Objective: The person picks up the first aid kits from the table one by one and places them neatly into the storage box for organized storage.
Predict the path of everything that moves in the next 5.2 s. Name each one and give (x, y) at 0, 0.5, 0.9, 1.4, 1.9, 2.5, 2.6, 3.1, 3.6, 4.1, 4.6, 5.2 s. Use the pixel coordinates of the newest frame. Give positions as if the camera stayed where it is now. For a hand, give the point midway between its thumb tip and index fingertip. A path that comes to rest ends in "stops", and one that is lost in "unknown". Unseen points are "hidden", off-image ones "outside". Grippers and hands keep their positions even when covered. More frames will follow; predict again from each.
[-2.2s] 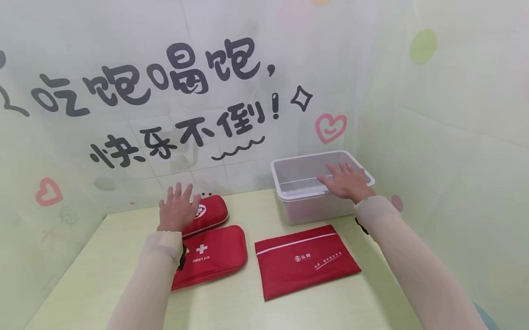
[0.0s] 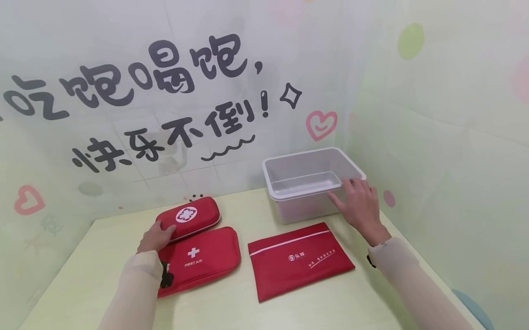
small red hard-shell first aid case: (188, 219) (189, 218) (189, 218) (193, 213) (200, 212) (204, 202) (205, 198) (217, 182) (238, 171) (260, 168) (272, 168) (287, 170)
left hand: (161, 226) (161, 224) (159, 223) (160, 213) (164, 208) (166, 198) (167, 196) (178, 183) (200, 171) (223, 167) (235, 164) (250, 164)

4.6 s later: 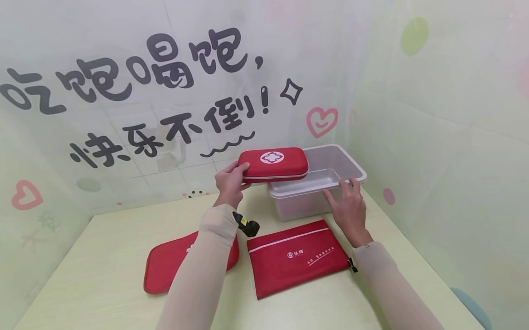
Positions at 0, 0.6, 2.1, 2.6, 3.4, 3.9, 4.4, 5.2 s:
small red hard-shell first aid case: (272, 165) (287, 167) (300, 185) (310, 185) stops
left hand: (235, 161) (249, 161) (276, 170) (271, 165) (212, 183) (187, 199) (171, 209) (162, 231)

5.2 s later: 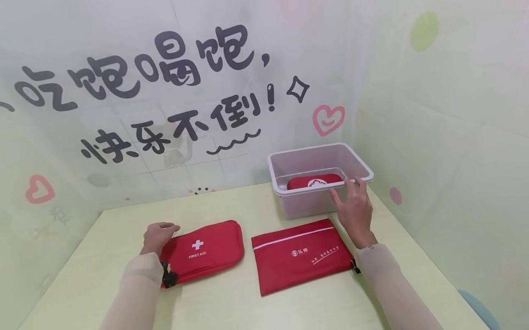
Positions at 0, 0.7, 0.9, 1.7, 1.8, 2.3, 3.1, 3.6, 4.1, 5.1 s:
red first aid pouch with white cross: (199, 252) (199, 252) (198, 252) (204, 246) (206, 244) (209, 229) (214, 207) (222, 187) (244, 174) (272, 171)
left hand: (168, 226) (167, 238) (164, 240) (169, 232) (169, 231) (165, 220) (166, 198) (172, 181) (194, 167) (225, 158)

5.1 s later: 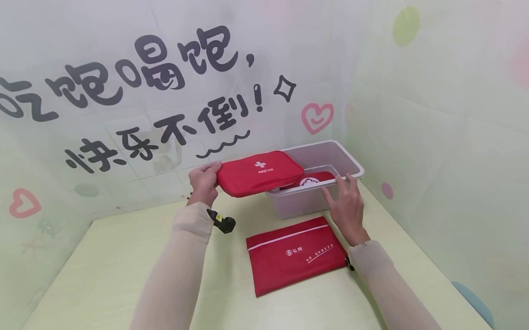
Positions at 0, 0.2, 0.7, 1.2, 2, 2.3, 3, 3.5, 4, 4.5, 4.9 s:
red first aid pouch with white cross: (260, 173) (264, 173) (275, 171) (285, 170) (293, 171) (295, 170) (304, 172) (305, 172) (307, 178) stops
left hand: (213, 161) (217, 159) (230, 154) (240, 152) (255, 151) (257, 148) (269, 157) (277, 154) (271, 159) (257, 163) (247, 173)

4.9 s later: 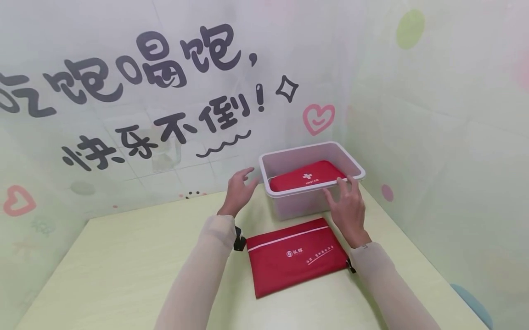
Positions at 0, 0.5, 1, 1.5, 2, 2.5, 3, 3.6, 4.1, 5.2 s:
flat red pouch with white zipper: (297, 257) (297, 257) (297, 257) (297, 257) (297, 257) (297, 257) (298, 258) (293, 254) (273, 251) (232, 227)
left hand: (249, 173) (240, 197) (232, 209) (236, 224) (245, 235) (250, 239) (254, 243) (249, 237) (233, 228) (186, 209)

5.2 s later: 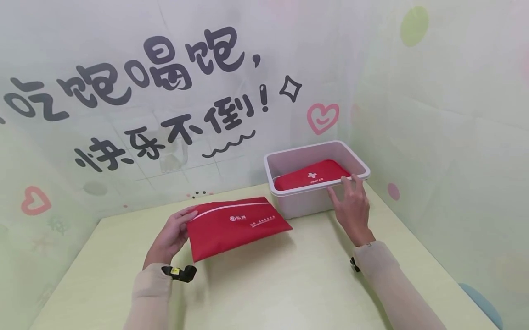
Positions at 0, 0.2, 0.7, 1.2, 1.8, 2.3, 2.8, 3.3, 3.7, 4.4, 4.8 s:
flat red pouch with white zipper: (236, 225) (231, 217) (218, 204) (214, 186) (241, 172) (265, 164) (282, 160) (296, 160) (305, 163) (308, 165) (310, 165)
left hand: (192, 208) (186, 202) (171, 195) (169, 184) (197, 169) (219, 158) (236, 150) (251, 148) (262, 148) (272, 148) (275, 149)

